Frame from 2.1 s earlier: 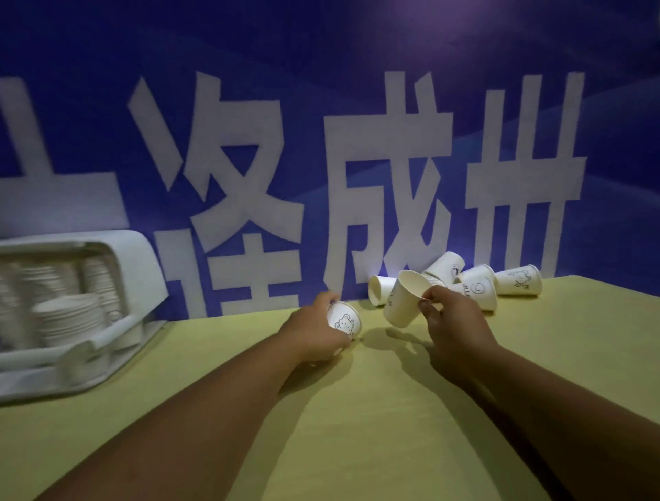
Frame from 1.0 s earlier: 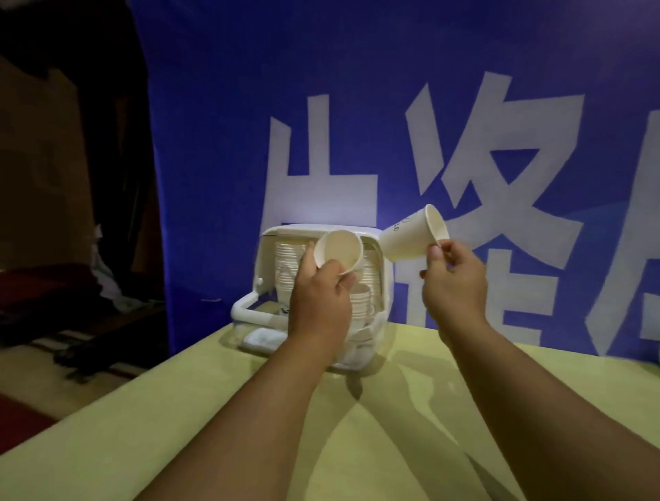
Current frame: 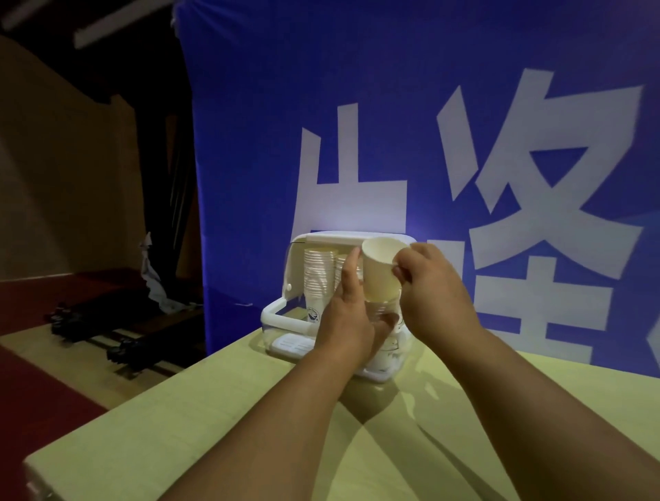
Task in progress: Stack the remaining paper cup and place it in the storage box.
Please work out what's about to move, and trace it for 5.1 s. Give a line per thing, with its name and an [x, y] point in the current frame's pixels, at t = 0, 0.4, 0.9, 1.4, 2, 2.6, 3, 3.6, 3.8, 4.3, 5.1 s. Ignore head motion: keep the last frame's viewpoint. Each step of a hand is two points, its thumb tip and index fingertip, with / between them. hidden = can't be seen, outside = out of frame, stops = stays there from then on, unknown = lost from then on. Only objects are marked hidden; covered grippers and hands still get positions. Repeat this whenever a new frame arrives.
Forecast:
white paper cup: [383, 269] [380, 297] [375, 292] [375, 292] [375, 292] [375, 292] [375, 292] [375, 292] [375, 292] hidden hidden
white paper cup: outside outside outside outside outside outside outside [559, 345] [496, 332] [378, 259] [381, 304]
paper cup with HELLO smiley: outside outside outside outside outside outside outside outside [653, 336] [448, 259] [407, 256]
left hand: [397, 310]/[356, 245] [388, 302]/[361, 266] [431, 319]/[421, 334] outside outside outside outside [560, 382]/[568, 365] [488, 354]/[484, 353] [366, 275]/[365, 283] [391, 305]/[372, 279]
right hand: [396, 274]/[393, 266] [396, 316]/[390, 280] [451, 317]/[452, 326] outside outside outside outside outside [621, 346]/[620, 330] [465, 262]/[460, 260] [423, 263]/[420, 258]

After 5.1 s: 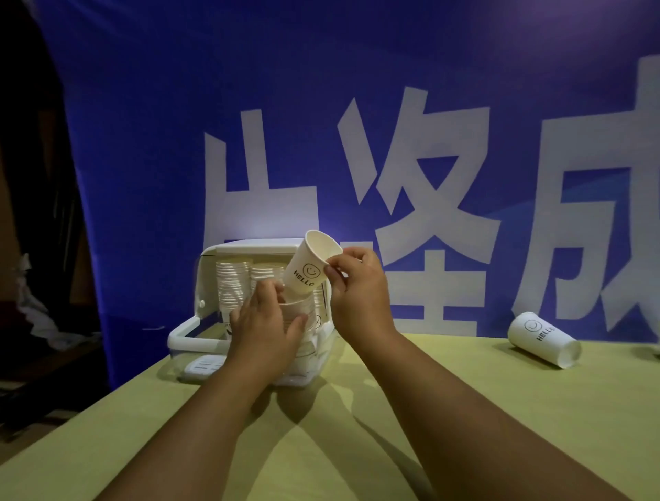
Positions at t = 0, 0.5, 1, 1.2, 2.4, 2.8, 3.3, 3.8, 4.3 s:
paper cup with HELLO smiley: [310, 262] [294, 283] [295, 297] [291, 290] hidden hidden hidden hidden hidden
paper cup with HELLO smiley: [543, 340] [543, 340] [543, 340] [543, 340] [543, 340] [542, 336] [543, 335] [523, 336] [497, 336]
paper cup with blue logo: outside outside outside outside outside outside [647, 349] [613, 353] [603, 355]
left hand: [305, 311]/[283, 287] [304, 309]/[276, 258] [289, 304]/[284, 296] [332, 318]/[326, 331] [568, 354]/[501, 307] [580, 346]/[546, 314] [573, 354]/[555, 324] [551, 318]/[541, 317] [524, 326]/[511, 320]
right hand: [329, 267]/[326, 262] [310, 285]/[307, 262] [324, 302]/[322, 291] [376, 314]/[378, 311] [651, 375]/outside outside [657, 374]/[649, 336] [631, 376]/[609, 333] [624, 378]/[605, 338]

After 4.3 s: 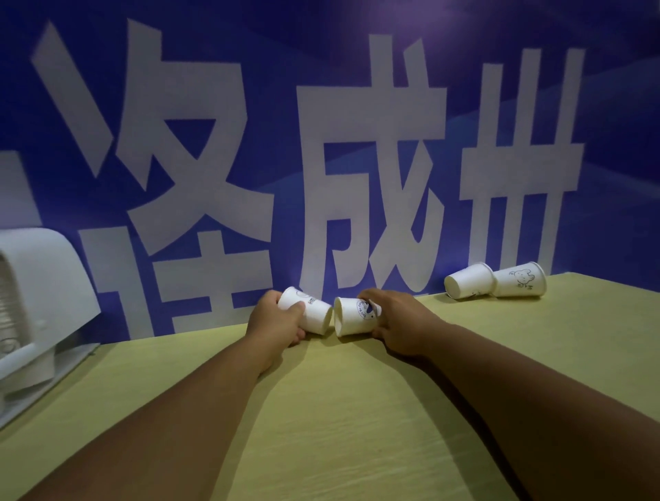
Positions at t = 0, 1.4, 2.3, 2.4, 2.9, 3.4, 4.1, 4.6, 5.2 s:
paper cup with HELLO smiley: [306, 311] outside hidden hidden hidden hidden hidden hidden hidden
paper cup with blue logo: [357, 316] outside outside outside outside stops
white paper cup with cartoon print: [469, 282] [469, 282] [469, 282] [469, 282] [469, 282] [469, 282] [469, 282] [473, 277] [380, 294]
paper cup with cat drawing: [520, 281] [520, 281] [520, 281] [520, 281] [520, 281] [520, 281] [520, 281] [508, 277] [415, 284]
left hand: [297, 301]/[289, 296] outside outside outside [49, 345]/[32, 368] [407, 377]/[396, 355] [488, 304]/[468, 256] [472, 290]/[461, 264] [395, 312]/[371, 263]
right hand: [371, 334]/[360, 299] outside/[2, 238] outside outside [181, 330]/[182, 336] [518, 367]/[521, 358] [507, 317]/[518, 277] [494, 304]/[503, 284] [431, 279]/[424, 261]

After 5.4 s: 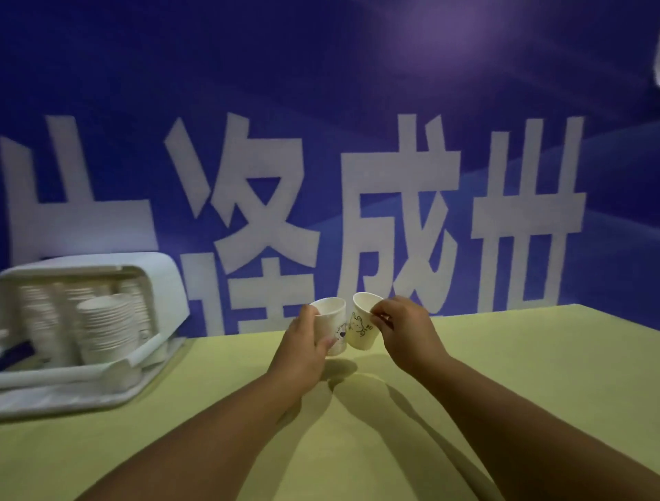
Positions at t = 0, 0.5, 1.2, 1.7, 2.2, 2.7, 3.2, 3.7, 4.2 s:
white paper cup with cartoon print: [329, 325] [162, 313] [77, 310] [92, 323] hidden hidden hidden hidden hidden
paper cup with cat drawing: [364, 320] [216, 313] [114, 258] [94, 291] [94, 303] [90, 299] stops
clear storage box lid with white handle: [72, 273] [72, 273] [72, 273] [72, 273] [72, 273] [72, 273] [90, 272] [73, 304] [61, 334]
left hand: [332, 331]/[320, 311] [140, 319]/[140, 325] [67, 306]/[75, 311] [104, 331]/[39, 274] [91, 326]/[58, 283] [82, 298]/[58, 259] [84, 303]/[76, 261] [79, 314]/[45, 304] [71, 355]/[26, 352]
right hand: [372, 319]/[371, 311] [210, 312]/[213, 306] [111, 260]/[112, 254] [102, 295]/[96, 288] [101, 327]/[98, 289] [107, 313]/[125, 269] [107, 306]/[116, 278] [102, 302]/[105, 281] [81, 339]/[108, 274]

